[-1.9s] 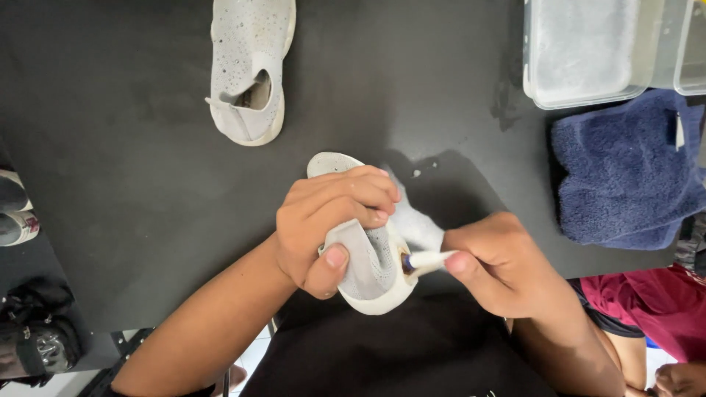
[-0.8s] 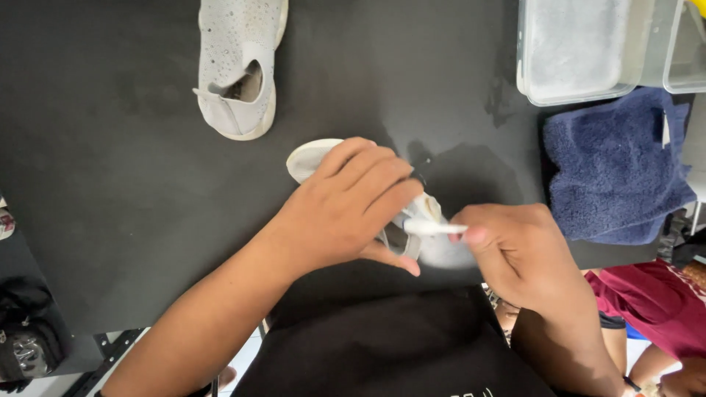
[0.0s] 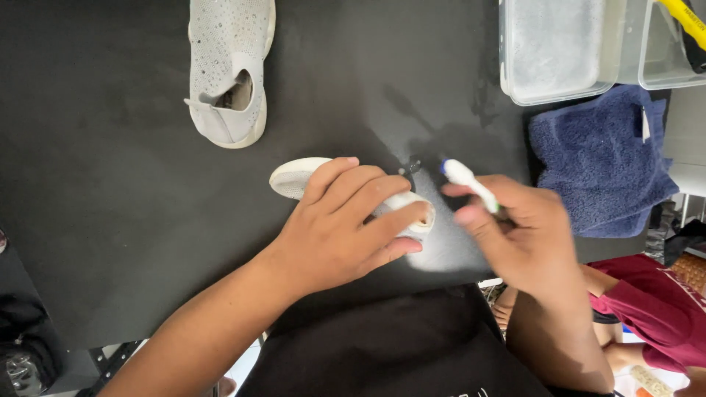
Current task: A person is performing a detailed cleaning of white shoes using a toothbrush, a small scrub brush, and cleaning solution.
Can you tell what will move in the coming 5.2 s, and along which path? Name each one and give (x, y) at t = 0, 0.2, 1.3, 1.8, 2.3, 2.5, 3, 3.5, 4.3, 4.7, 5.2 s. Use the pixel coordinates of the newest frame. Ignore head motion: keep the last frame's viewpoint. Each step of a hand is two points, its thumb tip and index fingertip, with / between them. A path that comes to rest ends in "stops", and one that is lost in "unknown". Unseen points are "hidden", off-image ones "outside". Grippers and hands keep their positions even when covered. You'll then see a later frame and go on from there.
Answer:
white slip-on shoe: (359, 198) (366, 197) (383, 216) (389, 229) (390, 225) (389, 224) (392, 225) (389, 214) (387, 208) (384, 206) (384, 203)
white and green toothbrush: (485, 197) (466, 202) (467, 186) (465, 178) (465, 177) (564, 167) (695, 76) outside (479, 208) (478, 200) (464, 194)
left hand: (429, 233)/(416, 207) (435, 221)/(438, 201) (391, 253)/(419, 209) (391, 248)/(427, 188) (391, 245)/(419, 193) (391, 240)/(420, 192) (390, 239)/(420, 196) (381, 225)/(412, 175) (388, 213)/(414, 172) (388, 212)/(415, 168) (390, 210)/(413, 163)
right hand: (455, 213)/(449, 200) (416, 239)/(421, 193) (436, 199)/(434, 206) (432, 192)/(435, 200) (441, 195)/(440, 189) (551, 196)/(558, 162) (705, 98)/outside outside (483, 221)/(469, 212) (480, 211)/(467, 199) (464, 201)/(461, 190)

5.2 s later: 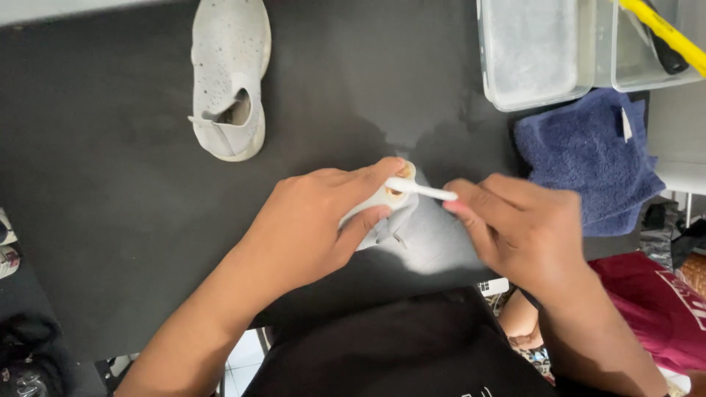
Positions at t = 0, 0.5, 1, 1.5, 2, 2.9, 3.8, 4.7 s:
white and green toothbrush: (452, 196) (471, 195) (453, 196) (449, 190) (450, 198) (456, 192) (445, 204) (467, 204)
right hand: (453, 203)/(450, 193) (475, 200)/(463, 198) (456, 208)/(445, 200) (444, 201)/(436, 195) (449, 201)/(441, 194) (447, 203)/(446, 190) (439, 212)/(441, 191) (467, 213)/(463, 208)

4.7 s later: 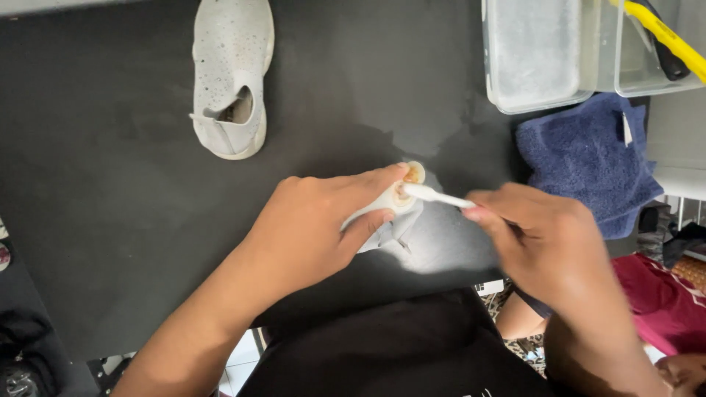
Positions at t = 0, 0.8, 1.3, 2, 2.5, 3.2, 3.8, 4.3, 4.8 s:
white slip-on shoe: (384, 210) (382, 203) (389, 212) (404, 217) (399, 219) (406, 225) (400, 220) stops
white and green toothbrush: (469, 205) (451, 198) (448, 219) outside (650, 67) stops
small black scrub brush: (663, 46) (663, 46) (663, 46) (663, 46) (663, 46) (663, 46) outside outside outside
left hand: (385, 213)/(404, 170) (382, 208)/(399, 164) (379, 215)/(407, 173) (386, 230)/(409, 190) (351, 231)/(395, 231) (404, 246)/(428, 204) (368, 236)/(426, 210) (389, 230)/(408, 241) (364, 228)/(420, 222)
right hand: (470, 214)/(465, 210) (452, 207)/(448, 201) (451, 222)/(440, 214) outside (697, 58)/(691, 53) (665, 10)/(660, 3) outside/(695, 7) outside outside

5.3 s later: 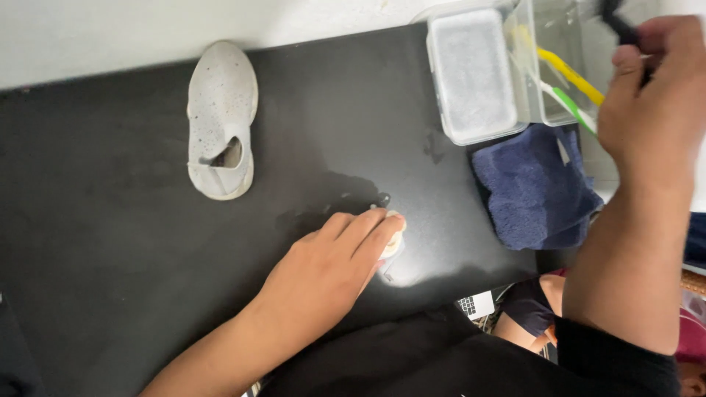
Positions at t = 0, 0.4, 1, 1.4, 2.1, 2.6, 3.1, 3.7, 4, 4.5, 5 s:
small black scrub brush: (631, 39) (471, 174) (390, 243) (395, 241) (403, 232) (387, 230) (372, 248) (381, 252) (388, 233) (396, 223) (395, 243)
left hand: (368, 248)/(392, 221) (358, 252)/(386, 214) (360, 253)/(386, 214) (357, 251)/(387, 212) (354, 252)/(386, 208) (357, 254)/(382, 206) (359, 257)/(383, 213) (361, 256)/(381, 215) (362, 257)/(381, 210) (359, 255)/(385, 211) (355, 254)/(382, 213)
right hand: (630, 51)/(638, 34) (511, 175)/(496, 170) (412, 242)/(414, 228) (420, 235)/(420, 224) (427, 234)/(427, 214) (409, 232)/(413, 218) (402, 244)/(404, 226) (410, 255)/(412, 233) (428, 223)/(432, 211) (427, 222)/(428, 209) (421, 246)/(427, 230)

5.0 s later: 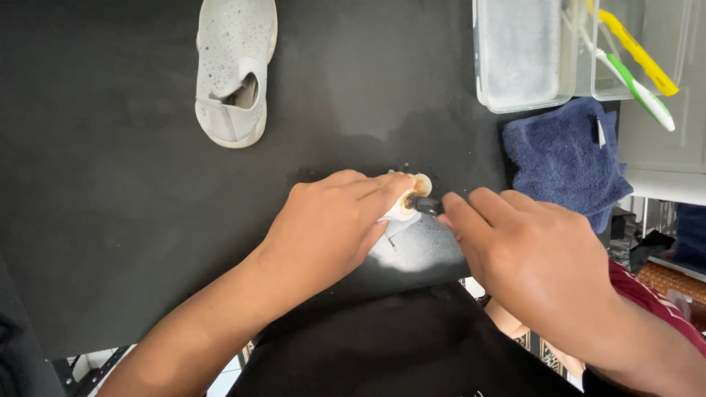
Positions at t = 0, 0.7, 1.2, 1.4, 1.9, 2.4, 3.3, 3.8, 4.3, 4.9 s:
right hand: (447, 220)/(455, 203) (448, 222)/(453, 206) (449, 213)/(455, 196) (451, 211)/(458, 199) (447, 213)/(457, 200) (448, 205)/(454, 197) (450, 219)/(471, 227) (451, 220)/(456, 210) (439, 220)/(448, 209) (440, 217)/(452, 211)

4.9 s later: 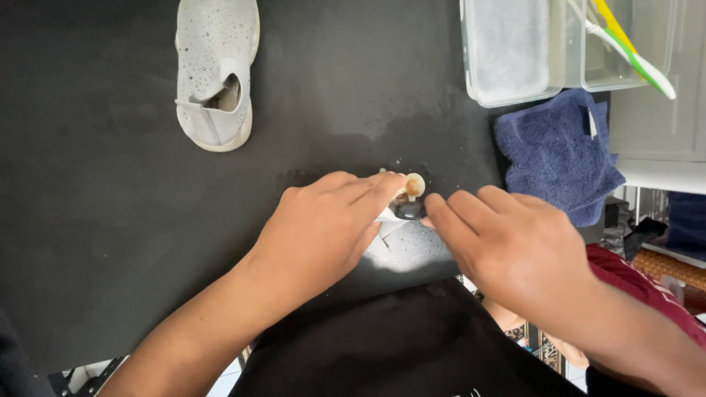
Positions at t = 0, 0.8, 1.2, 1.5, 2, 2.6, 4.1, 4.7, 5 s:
small black scrub brush: (424, 212) (431, 208) (438, 197) (433, 197) (429, 201) (422, 210) (440, 208) (437, 202) (443, 202)
right hand: (429, 214)/(441, 207) (446, 209)/(444, 197) (454, 195)/(454, 189) (437, 202)/(446, 193) (441, 207)/(456, 203) (434, 219)/(450, 219) (447, 215)/(456, 206) (443, 213)/(460, 213) (445, 211)/(474, 224)

